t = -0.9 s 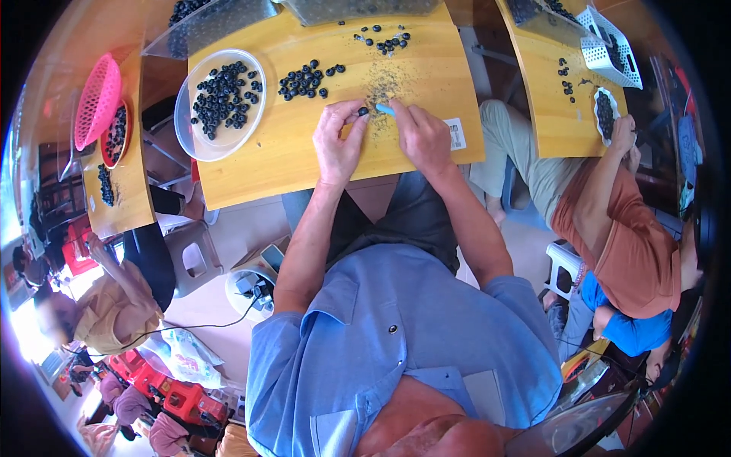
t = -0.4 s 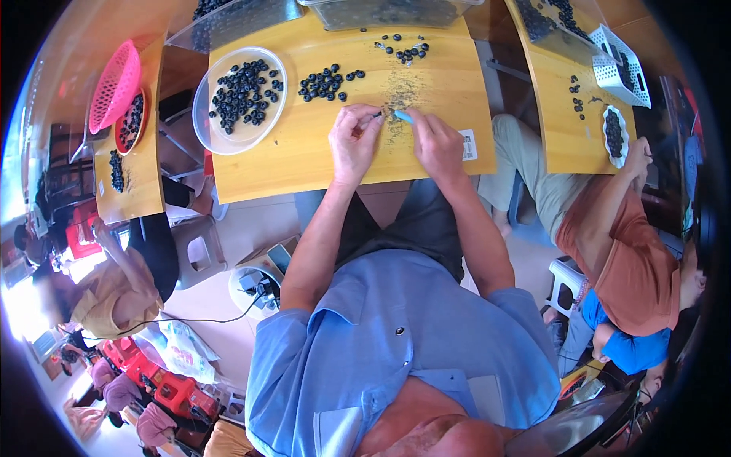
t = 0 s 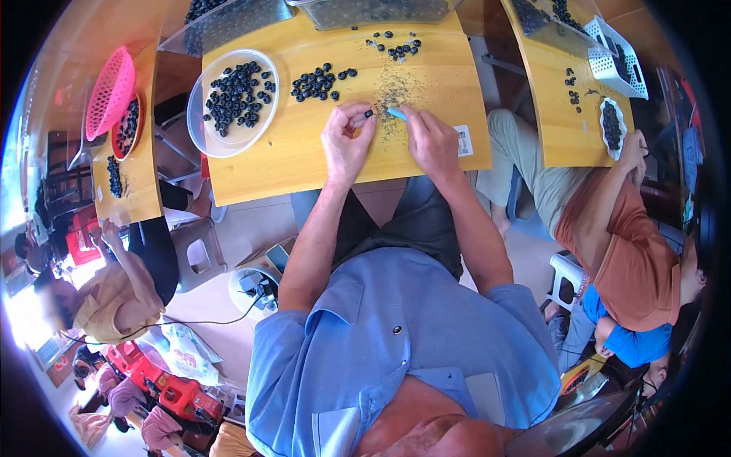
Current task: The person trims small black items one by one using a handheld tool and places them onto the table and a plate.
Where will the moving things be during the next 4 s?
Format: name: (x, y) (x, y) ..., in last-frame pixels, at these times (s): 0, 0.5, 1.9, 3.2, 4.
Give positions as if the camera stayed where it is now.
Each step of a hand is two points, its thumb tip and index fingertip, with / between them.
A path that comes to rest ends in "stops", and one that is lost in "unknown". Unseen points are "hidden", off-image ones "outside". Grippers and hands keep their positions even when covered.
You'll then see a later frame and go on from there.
small black item: (335, 95) (335, 95) (335, 95) (354, 109) (373, 115)
left hand: (375, 119)/(366, 108) (371, 118)/(364, 107) (310, 114)/(305, 109) (357, 115)/(351, 101) (375, 120)/(363, 103)

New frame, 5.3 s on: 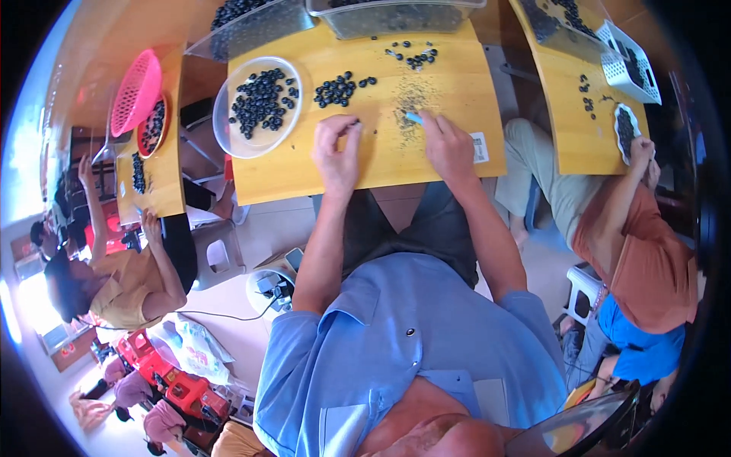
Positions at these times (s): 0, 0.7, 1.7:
left hand: (355, 126)/(349, 119) (368, 84)/(372, 75) (388, 124)/(380, 112)

